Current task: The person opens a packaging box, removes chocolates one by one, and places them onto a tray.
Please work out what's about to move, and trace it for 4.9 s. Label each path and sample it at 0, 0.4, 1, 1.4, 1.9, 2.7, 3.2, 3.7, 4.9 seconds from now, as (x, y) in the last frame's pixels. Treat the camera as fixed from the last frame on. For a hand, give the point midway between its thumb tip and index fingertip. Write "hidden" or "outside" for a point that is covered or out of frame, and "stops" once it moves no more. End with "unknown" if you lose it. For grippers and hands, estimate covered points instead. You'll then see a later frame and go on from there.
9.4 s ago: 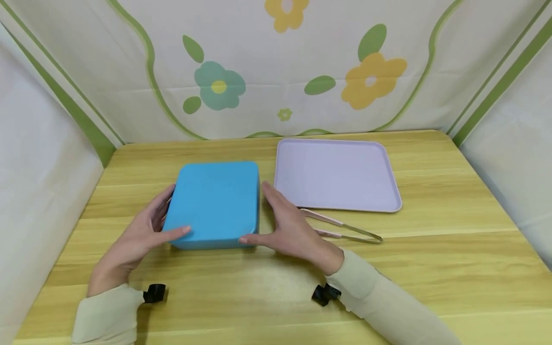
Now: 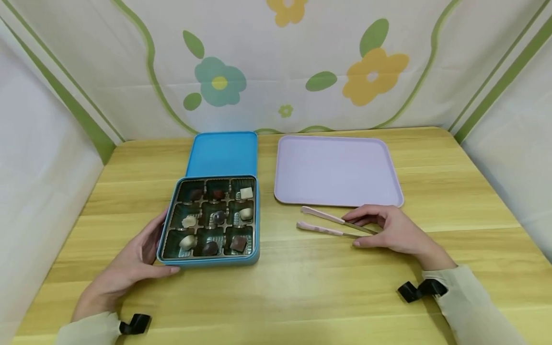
pink-tipped metal tongs: (342, 228) (342, 229) (342, 229) (342, 228) (341, 229) (303, 186) (275, 179) (268, 178) (261, 176)
right hand: (351, 231) (350, 231) (349, 233) (349, 234) (346, 234) (308, 190) (278, 181) (269, 180) (257, 177)

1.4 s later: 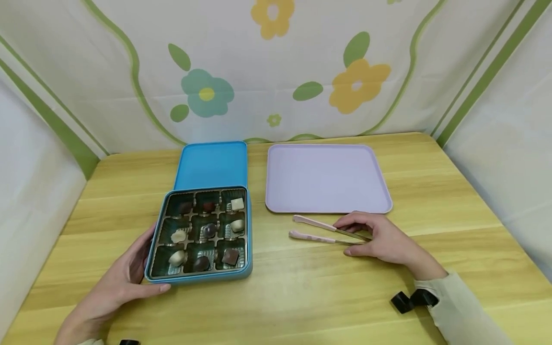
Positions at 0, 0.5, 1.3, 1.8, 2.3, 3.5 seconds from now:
pink-tipped metal tongs: (334, 235) (334, 236) (294, 195) (266, 189) (259, 188) (252, 186)
right hand: (341, 240) (338, 241) (300, 198) (270, 190) (260, 190) (248, 187)

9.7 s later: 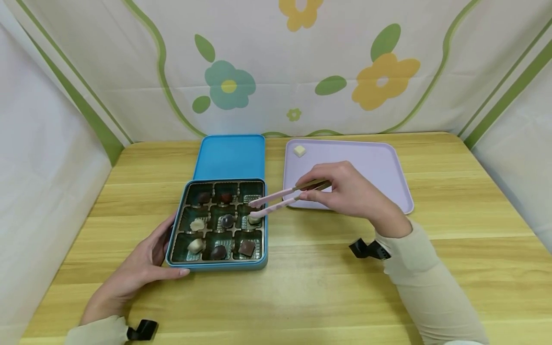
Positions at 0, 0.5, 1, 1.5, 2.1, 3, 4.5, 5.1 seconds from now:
pink-tipped metal tongs: (295, 194) (282, 200) (274, 204) (271, 202) (276, 196) (335, 171) (338, 169) (332, 167)
rounded white chocolate: (254, 218) (254, 218) (254, 218) (254, 218) (247, 219) (299, 182) (298, 169) (297, 169)
right hand: (299, 196) (284, 204) (276, 206) (272, 204) (279, 194) (343, 167) (347, 167) (340, 165)

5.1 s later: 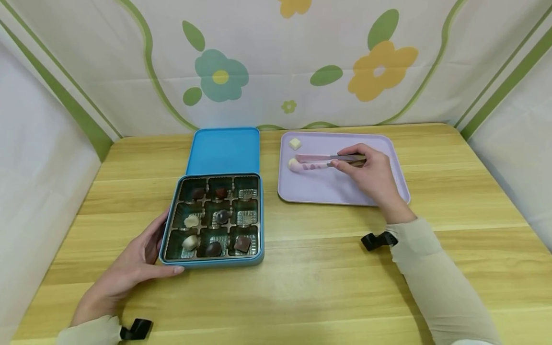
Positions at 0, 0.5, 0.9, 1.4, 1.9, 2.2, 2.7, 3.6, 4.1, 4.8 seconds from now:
pink-tipped metal tongs: (329, 161) (333, 159) (335, 154) (310, 176) (285, 209) (268, 221) (262, 223) (275, 210) (299, 190) (335, 178)
square brown chocolate: (242, 243) (242, 243) (242, 243) (242, 243) (242, 243) (242, 243) (242, 243) (243, 237) (259, 214) (302, 191)
right hand: (337, 159) (342, 156) (345, 150) (320, 170) (291, 206) (271, 221) (263, 222) (280, 205) (308, 185) (344, 173)

